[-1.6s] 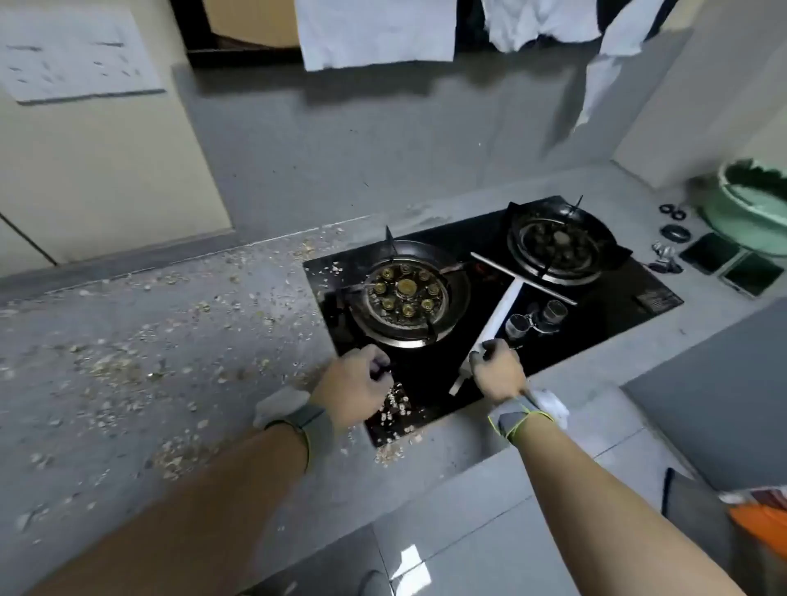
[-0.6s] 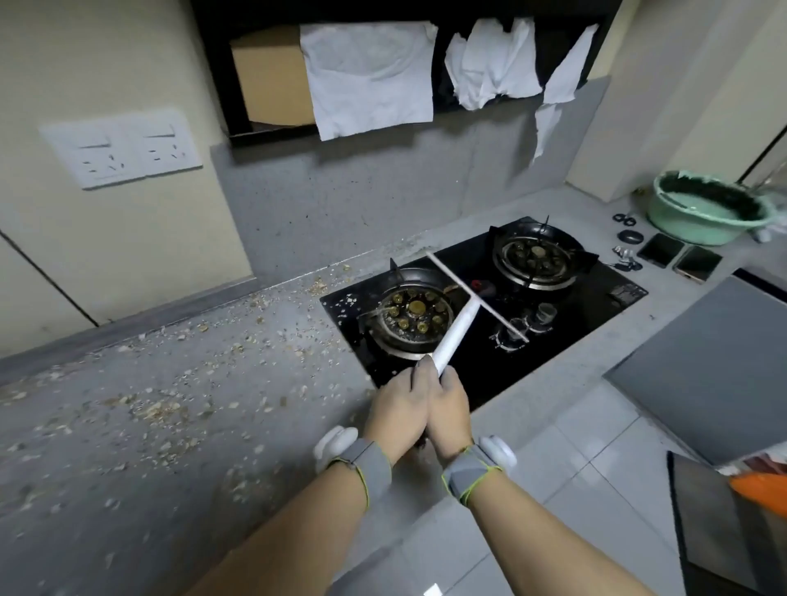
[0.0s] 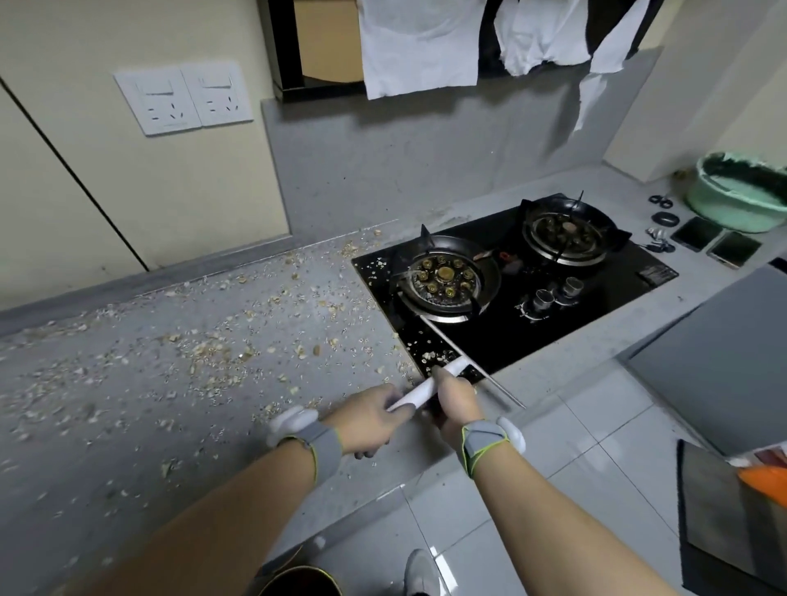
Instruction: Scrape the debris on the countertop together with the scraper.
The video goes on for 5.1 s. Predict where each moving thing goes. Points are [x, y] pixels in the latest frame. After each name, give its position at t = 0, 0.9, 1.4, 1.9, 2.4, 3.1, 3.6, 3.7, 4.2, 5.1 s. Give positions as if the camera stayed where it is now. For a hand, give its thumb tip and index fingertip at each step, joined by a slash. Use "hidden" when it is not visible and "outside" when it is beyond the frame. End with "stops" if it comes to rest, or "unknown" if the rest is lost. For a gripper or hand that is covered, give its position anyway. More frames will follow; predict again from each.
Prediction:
white squeegee scraper: [440, 379] [374, 375] [358, 402] [473, 455] [467, 468] [376, 471] [439, 486] [433, 492] [369, 472] [371, 402]
oat flake debris: [221, 356] [215, 358] [204, 364] [215, 371] [215, 371] [200, 385] [200, 381] [200, 381] [178, 391] [203, 359]
left hand: [410, 405]/[408, 407] [334, 395]/[323, 410] [315, 433]/[314, 444] [432, 477]/[425, 479] [431, 492]/[422, 501] [326, 501]/[321, 501] [400, 517]/[393, 523] [386, 525]/[379, 530] [314, 502]/[307, 515] [327, 411]/[325, 414]
right hand: [427, 369]/[424, 383] [373, 364]/[372, 382] [359, 384]/[354, 404] [494, 430]/[488, 448] [489, 440]/[484, 451] [400, 441]/[390, 461] [467, 454]/[467, 465] [456, 459]/[457, 471] [401, 443]/[391, 459] [397, 387]/[385, 400]

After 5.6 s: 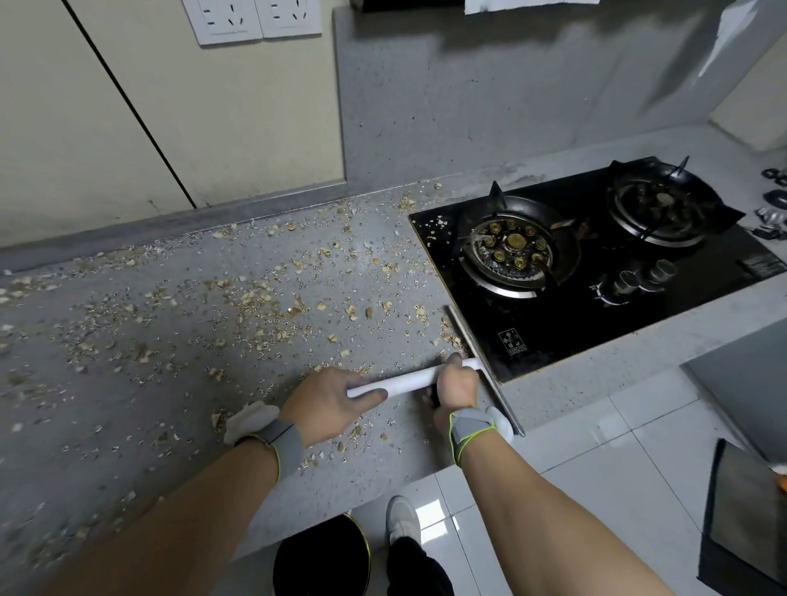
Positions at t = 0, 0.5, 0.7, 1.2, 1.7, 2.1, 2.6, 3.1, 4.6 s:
white squeegee scraper: [425, 377] [409, 374] [351, 363] [400, 376] [274, 386] [377, 347] [400, 301] [395, 299] [324, 304]
oat flake debris: [261, 315] [261, 315] [256, 313] [257, 320] [226, 328] [260, 308] [260, 308] [257, 300] [265, 292]
left hand: [384, 387]/[385, 384] [365, 385]/[357, 394] [300, 369]/[293, 381] [356, 392]/[348, 399] [200, 413]/[191, 424] [325, 361]/[316, 367] [361, 297]/[355, 301] [355, 301]/[351, 307] [272, 309]/[259, 323]
right hand: [453, 358]/[444, 373] [431, 354]/[426, 370] [376, 344]/[364, 361] [425, 361]/[414, 375] [306, 356]/[294, 379] [408, 331]/[393, 345] [427, 294]/[413, 303] [419, 290]/[404, 296] [348, 298]/[335, 306]

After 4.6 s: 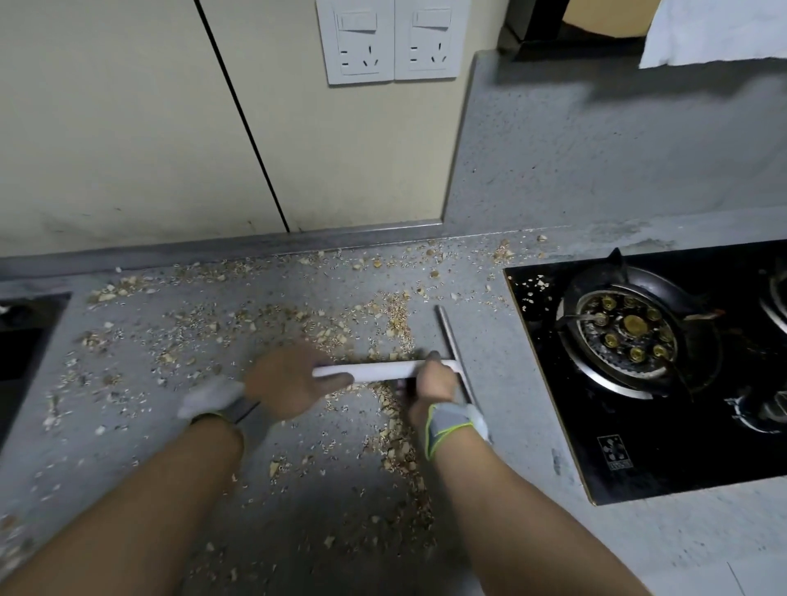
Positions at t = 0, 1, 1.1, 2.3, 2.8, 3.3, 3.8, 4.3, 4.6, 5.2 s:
white squeegee scraper: [403, 370] [492, 333] [493, 329] [495, 306] [474, 293] [445, 289] [465, 300] [486, 303] [508, 330] [510, 333]
oat flake debris: [344, 344] [382, 362] [382, 362] [388, 341] [388, 330] [383, 322] [389, 326] stops
left hand: [351, 373]/[334, 384] [442, 312]/[428, 313] [442, 311]/[429, 313] [444, 292]/[441, 284] [418, 278]/[416, 274] [393, 275]/[392, 270] [416, 292]/[407, 289] [456, 333]/[436, 337] [474, 357]/[456, 357] [471, 349]/[451, 348]
right hand: [427, 361]/[413, 369] [519, 331]/[505, 337] [517, 330]/[505, 334] [527, 306]/[513, 311] [500, 293]/[487, 297] [472, 287]/[460, 292] [487, 298]/[473, 305] [576, 342]/[556, 362] [642, 376]/[653, 398] [623, 393]/[626, 400]

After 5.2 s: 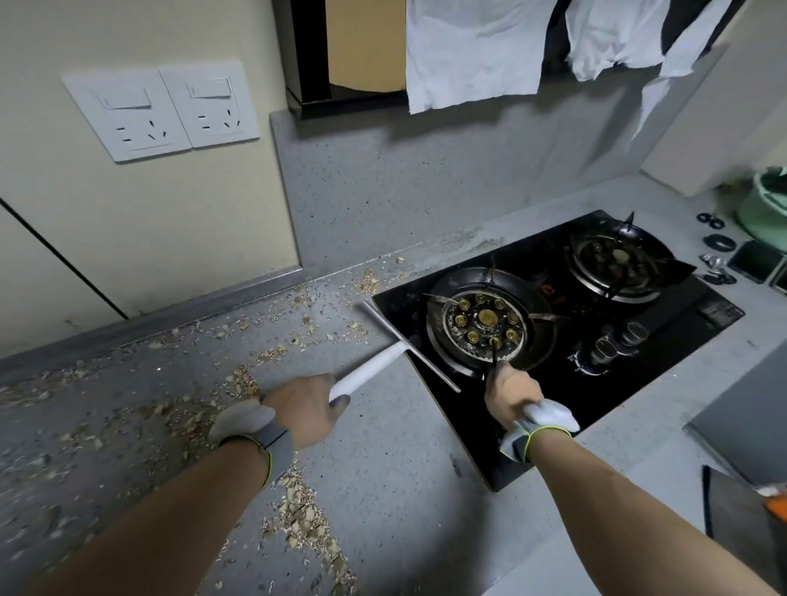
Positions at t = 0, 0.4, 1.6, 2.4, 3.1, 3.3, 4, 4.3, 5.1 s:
white squeegee scraper: [380, 361] [362, 349] [345, 343] [324, 343] [355, 289] [366, 274] [319, 271] [314, 298] [423, 282]
oat flake debris: [234, 396] [234, 396] [255, 427] [256, 435] [246, 389] [246, 389] [226, 360] [226, 369] [226, 369]
left hand: [347, 389]/[329, 393] [331, 375]/[315, 380] [304, 357]/[293, 355] [278, 358]/[272, 354] [301, 286]/[281, 272] [304, 262]/[294, 248] [248, 263]/[243, 255] [286, 336]/[274, 335] [357, 347]/[350, 346]
right hand: [494, 380]/[498, 386] [471, 364]/[482, 390] [334, 336]/[324, 342] [310, 337]/[305, 344] [350, 278]/[344, 283] [364, 266]/[359, 269] [319, 264]/[310, 270] [291, 311]/[291, 316] [435, 284]/[438, 298]

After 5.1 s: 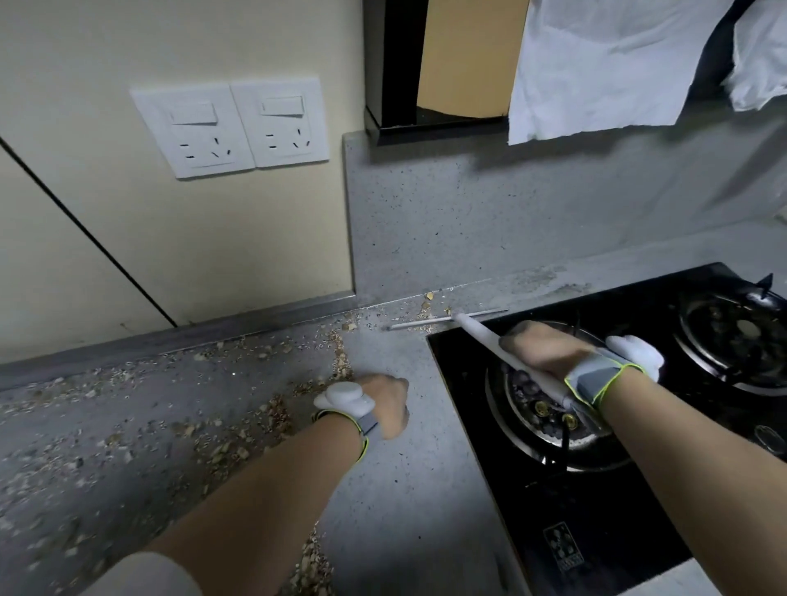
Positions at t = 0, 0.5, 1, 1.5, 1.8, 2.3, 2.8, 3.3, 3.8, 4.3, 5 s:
white squeegee scraper: [491, 340] [484, 339] [481, 338] [470, 342] [453, 328] [440, 342] [428, 359] [342, 334] [412, 293] [385, 297] [355, 317]
oat flake debris: [252, 430] [252, 430] [252, 430] [260, 413] [257, 415] [254, 427] [257, 437] [257, 437] [257, 437] [273, 424] [274, 432]
left hand: [402, 399]/[394, 393] [399, 417]/[390, 410] [400, 408]/[396, 385] [396, 410]/[389, 399] [400, 412]/[391, 389] [397, 396]/[390, 407] [416, 417]/[404, 410] [235, 339]/[245, 323] [353, 261]/[346, 245] [328, 268]/[322, 258] [292, 293]/[280, 284]
right hand: [506, 346]/[507, 365] [495, 335]/[500, 355] [490, 337]/[496, 356] [483, 344]/[482, 360] [465, 330]/[461, 344] [454, 349]/[454, 370] [428, 365]/[420, 377] [336, 319]/[328, 326] [427, 285]/[418, 294] [401, 291]/[395, 302] [365, 316]/[359, 321]

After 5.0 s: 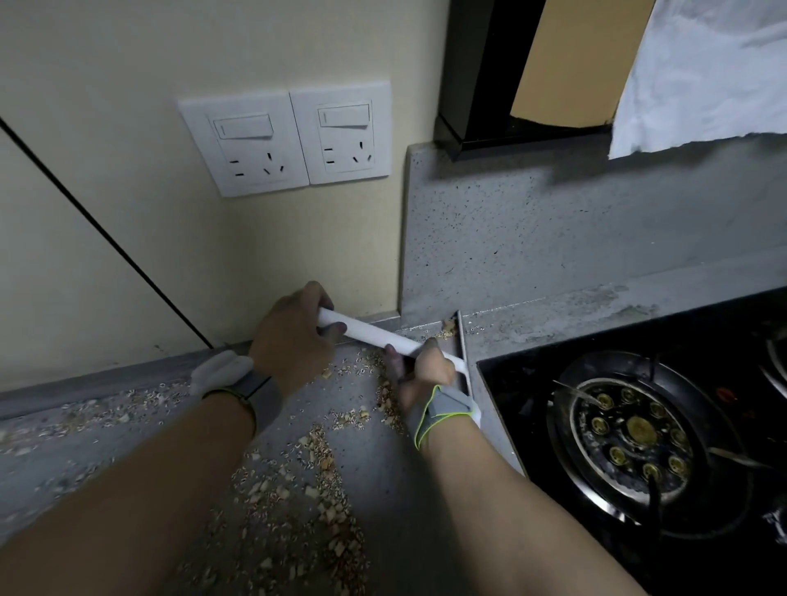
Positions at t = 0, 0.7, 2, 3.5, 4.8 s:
white squeegee scraper: [407, 347] [397, 348] [390, 346] [350, 401] [231, 478]
oat flake debris: [314, 467] [315, 466] [310, 469] [287, 486] [213, 555]
left hand: [341, 320]/[329, 311] [326, 323]/[318, 315] [308, 316]/[309, 310] [307, 411]/[307, 383] [167, 544]/[132, 584]
right hand: [416, 344]/[409, 349] [409, 341]/[405, 349] [408, 338]/[399, 346] [362, 384]/[348, 401] [241, 444]/[253, 456]

